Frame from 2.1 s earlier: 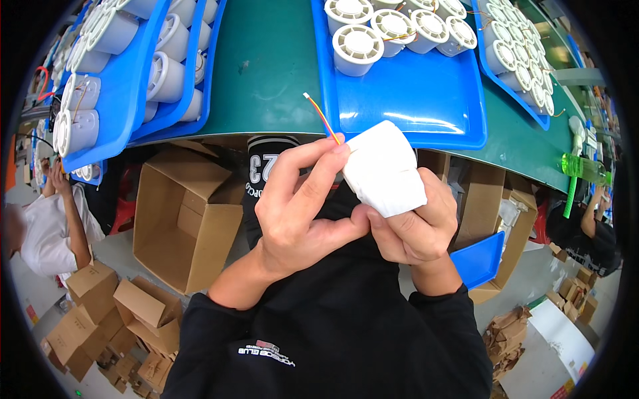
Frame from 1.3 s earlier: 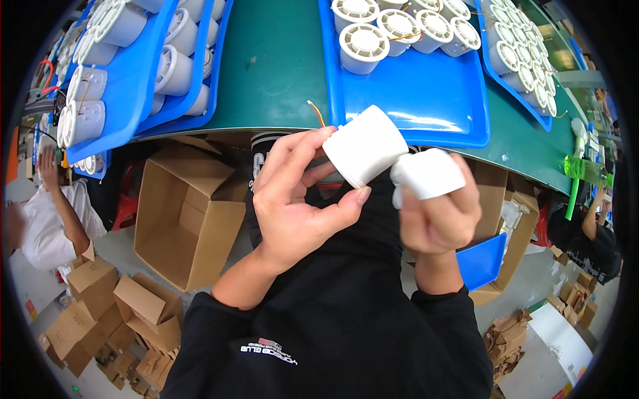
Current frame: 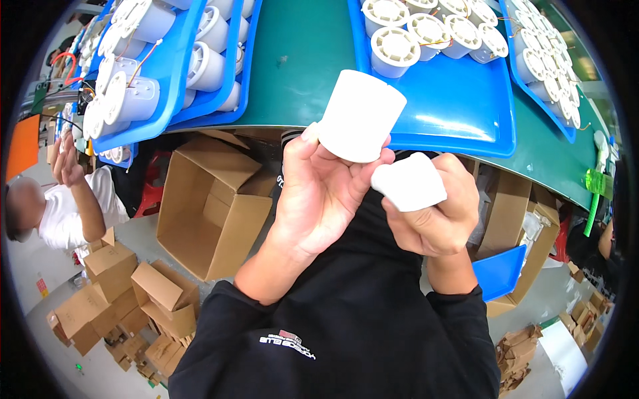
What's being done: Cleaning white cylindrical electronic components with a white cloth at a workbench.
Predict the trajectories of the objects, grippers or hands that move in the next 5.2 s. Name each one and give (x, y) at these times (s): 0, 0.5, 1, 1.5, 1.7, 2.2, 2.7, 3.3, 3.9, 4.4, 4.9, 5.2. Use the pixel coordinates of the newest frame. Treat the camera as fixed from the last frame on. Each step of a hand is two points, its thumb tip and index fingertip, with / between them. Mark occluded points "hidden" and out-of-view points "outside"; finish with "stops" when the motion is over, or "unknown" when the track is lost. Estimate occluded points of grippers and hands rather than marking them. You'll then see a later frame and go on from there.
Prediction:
white cloth: (409, 182) (402, 179) (414, 176) (441, 147) (473, 123) (490, 141) (519, 204) (496, 206) (407, 194) (381, 125) (438, 159) (435, 159)
white cylindrical component with wire: (360, 116) (325, 116) (337, 117) (370, 127) (373, 126) (383, 121) (482, 99) (491, 75) stops
white cylindrical component with wire: (132, 98) (132, 98) (132, 98) (132, 98) (132, 98) (132, 98) (132, 98) (132, 98) (123, 88) (257, 77) (401, 123) (405, 126)
left hand: (298, 125)/(357, 110) (288, 121)/(365, 120) (295, 122)/(383, 125) (320, 128)/(397, 122) (327, 126)/(408, 134) (336, 123)/(413, 131) (483, 112)/(490, 74) (491, 76)/(498, 34) (115, 101)/(121, 55) (245, 151)/(198, 55) (384, 177)/(353, 97) (392, 177)/(363, 101)
right hand: (390, 192)/(387, 175) (380, 192)/(380, 174) (393, 193)/(395, 176) (413, 166)/(425, 151) (442, 136)/(457, 131) (473, 149)/(485, 138) (525, 202)/(527, 188) (510, 202)/(506, 189) (410, 190)/(405, 178) (339, 181)/(302, 130) (411, 170)/(410, 150) (401, 178)/(400, 162)

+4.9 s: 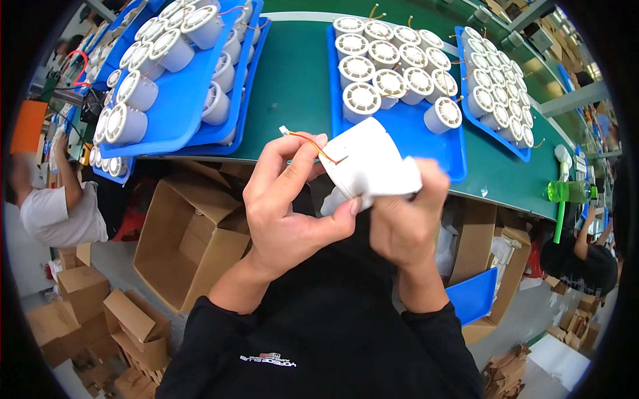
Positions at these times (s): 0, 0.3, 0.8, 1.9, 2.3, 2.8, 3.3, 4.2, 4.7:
white cloth: (387, 180) (387, 181) (395, 193) (374, 180) (461, 198) (413, 165) (406, 189) (412, 187) (413, 200)
white cylindrical component with wire: (359, 155) (364, 158) (370, 157) (362, 186) (356, 185) (358, 182) (359, 183) (361, 190) (351, 174)
left hand: (347, 196)/(325, 136) (354, 197)/(333, 140) (357, 191)/(342, 144) (338, 181)/(361, 182) (325, 184)/(349, 182) (328, 185)/(352, 178) (339, 195)/(353, 175) (329, 191)/(353, 182) (313, 174)/(352, 182)
right hand: (369, 191)/(365, 172) (362, 200)/(359, 183) (366, 202)/(374, 173) (403, 169)/(383, 147) (489, 192)/(483, 165) (399, 184)/(402, 174) (387, 206)/(390, 193) (410, 194)/(416, 185) (419, 193)/(423, 183)

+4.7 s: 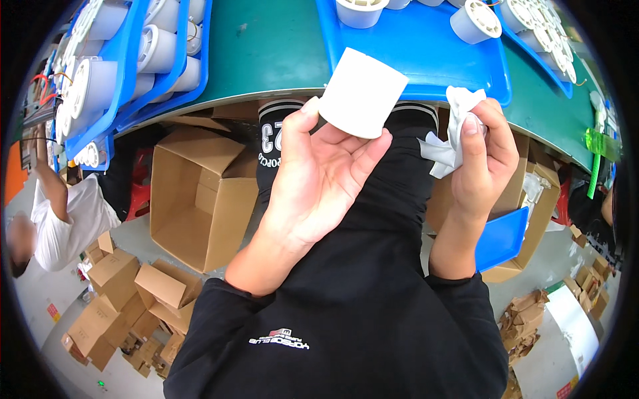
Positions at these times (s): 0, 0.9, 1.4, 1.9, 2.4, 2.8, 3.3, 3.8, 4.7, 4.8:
white cloth: (454, 128) (421, 120) (475, 77) (501, 145) (437, 228) (482, 192) (485, 146) (508, 149) (492, 165) (496, 167)
white cylindrical component with wire: (362, 93) (356, 73) (359, 80) (396, 143) (407, 176) (401, 180) (382, 181) outside (277, 43) (315, 53)
left hand: (306, 99)/(365, 104) (282, 75)/(371, 79) (299, 81)/(381, 92) (359, 169)/(365, 150) (375, 209)/(394, 216) (374, 215)/(385, 219) (346, 202)/(370, 226) outside outside/(464, 15) (365, 3)/(485, 42)
right hand: (462, 119)/(466, 106) (397, 152)/(410, 127) (451, 91)/(467, 83) (503, 152)/(511, 138) (416, 240)/(430, 239) (450, 208)/(465, 198) (467, 161)/(477, 148) (511, 146)/(517, 139) (502, 156)/(503, 152) (503, 159)/(504, 153)

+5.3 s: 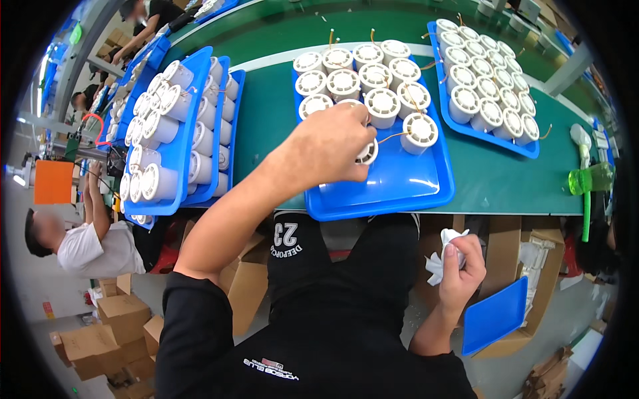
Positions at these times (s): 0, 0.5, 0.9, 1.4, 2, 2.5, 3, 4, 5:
white cloth: (445, 253) (433, 239) (380, 234) (270, 206) (372, 220) (348, 261) (412, 224) (437, 232) (428, 239)
white cylindrical component with wire: (160, 183) (154, 179) (149, 175) (242, 201) (362, 209) (372, 227) (356, 221) (352, 225) (293, 179)
left hand: (360, 162)/(369, 135) (186, 179)/(183, 133) (149, 190)/(151, 154) (241, 214)/(241, 162) (344, 236)/(342, 196) (371, 263)/(348, 208) (342, 243)/(353, 211) (353, 252)/(317, 221) (260, 195)/(305, 176)
right hand: (448, 246)/(451, 241) (441, 227)/(440, 223) (385, 224)/(388, 219) (293, 246)/(269, 242) (356, 237)/(362, 234) (385, 236)/(383, 221) (439, 197)/(419, 179) (478, 219)/(461, 195) (466, 219)/(452, 204)

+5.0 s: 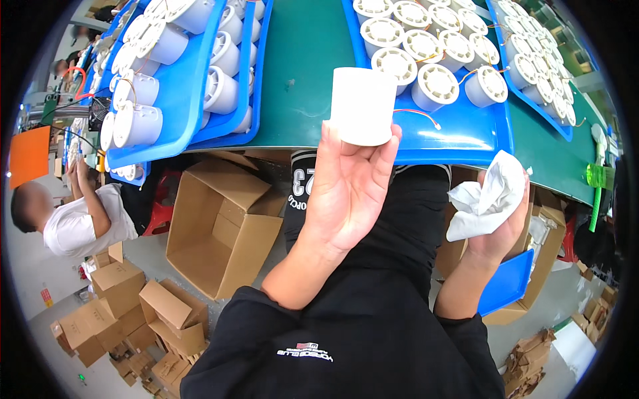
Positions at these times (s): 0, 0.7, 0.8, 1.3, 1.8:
white cloth: (487, 197) (488, 196) (491, 198) (510, 222) (509, 216)
white cylindrical component with wire: (362, 106) (345, 97) (375, 97) (509, 91) (476, 57)
left hand: (316, 123)/(368, 107) (307, 109)/(382, 100) (330, 105)/(385, 90) (506, 79)/(484, 83) (434, 41)/(491, 79)
right hand: (527, 182)/(514, 164) (524, 182)/(512, 164) (526, 183)/(512, 167) (542, 216)/(532, 200) (537, 207)/(528, 194)

